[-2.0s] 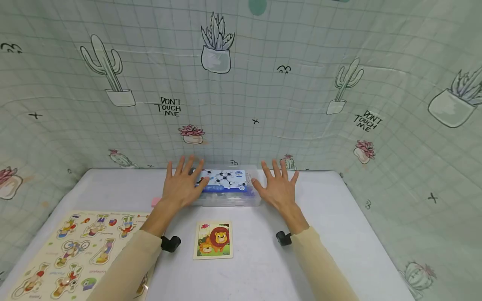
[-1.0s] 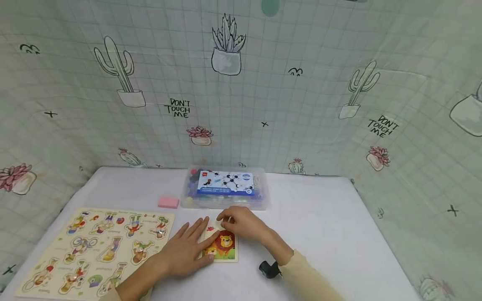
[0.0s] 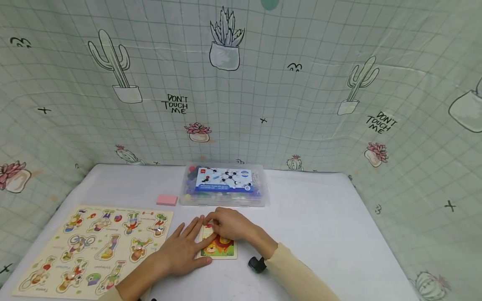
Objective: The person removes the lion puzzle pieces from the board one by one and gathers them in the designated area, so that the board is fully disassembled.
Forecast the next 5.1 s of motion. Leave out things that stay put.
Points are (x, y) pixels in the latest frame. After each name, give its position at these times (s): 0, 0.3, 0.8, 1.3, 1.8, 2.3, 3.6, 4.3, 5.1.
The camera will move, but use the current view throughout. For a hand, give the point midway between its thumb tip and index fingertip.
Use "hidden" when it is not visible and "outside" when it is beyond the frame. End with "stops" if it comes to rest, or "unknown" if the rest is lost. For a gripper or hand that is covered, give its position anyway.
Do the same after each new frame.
cream puzzle piece with pink mark: (209, 227) (209, 227) (209, 227) (209, 227) (209, 227) (209, 227) (209, 226) (210, 224) (243, 230)
right hand: (211, 224) (211, 224) (211, 224) (212, 223) (211, 222) (212, 223) (209, 223) (213, 219) (244, 225)

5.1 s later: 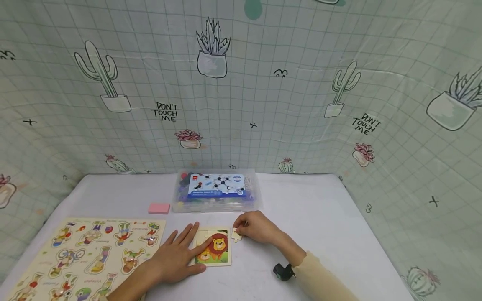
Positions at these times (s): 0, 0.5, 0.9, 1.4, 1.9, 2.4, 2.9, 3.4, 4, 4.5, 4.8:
right hand: (238, 229) (236, 229) (236, 229) (236, 229) (236, 230) (237, 229) (237, 230) (228, 230) (213, 233) stops

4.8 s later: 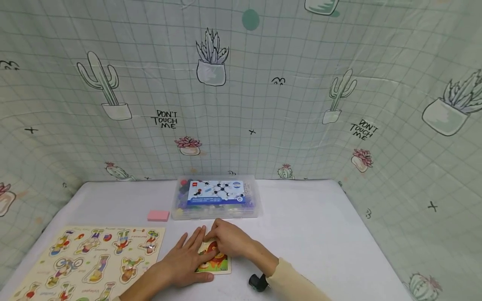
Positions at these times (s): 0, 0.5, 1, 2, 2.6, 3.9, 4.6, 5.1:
cream puzzle piece with lion mane edge: hidden hidden (211, 240) (212, 240) (212, 239) (218, 238) (245, 239) (250, 240)
right hand: (212, 239) (212, 238) (211, 238) (210, 238) (211, 237) (218, 233) (246, 233) (252, 235)

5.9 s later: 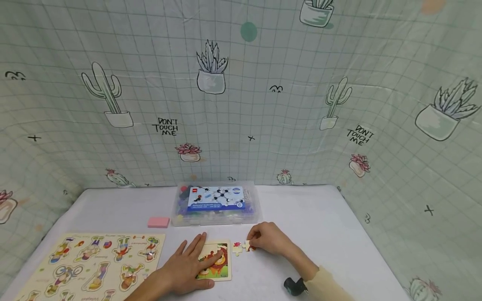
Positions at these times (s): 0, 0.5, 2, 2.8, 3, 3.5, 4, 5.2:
right hand: (252, 241) (252, 242) (252, 242) (252, 243) (252, 242) (252, 242) (251, 242) (225, 245)

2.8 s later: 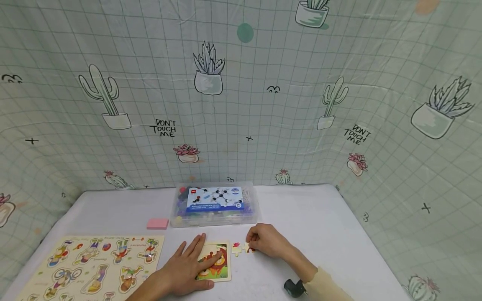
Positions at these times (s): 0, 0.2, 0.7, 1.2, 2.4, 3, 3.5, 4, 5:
right hand: (251, 243) (251, 242) (251, 242) (251, 242) (224, 246) stops

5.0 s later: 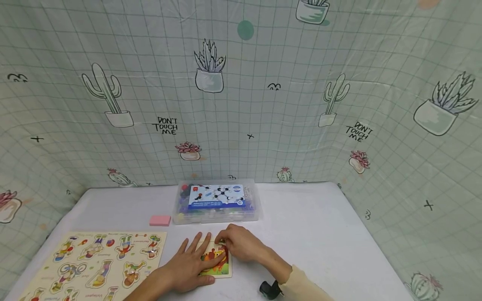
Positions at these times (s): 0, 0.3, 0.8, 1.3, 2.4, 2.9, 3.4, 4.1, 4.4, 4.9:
puzzle piece with green leaf and mane: (223, 246) (223, 246) (222, 246) (222, 246) (223, 245) (226, 244) (245, 242) (265, 244) stops
right hand: (223, 240) (224, 239) (224, 239) (223, 239) (223, 242) (227, 239) (245, 235) (265, 238) stops

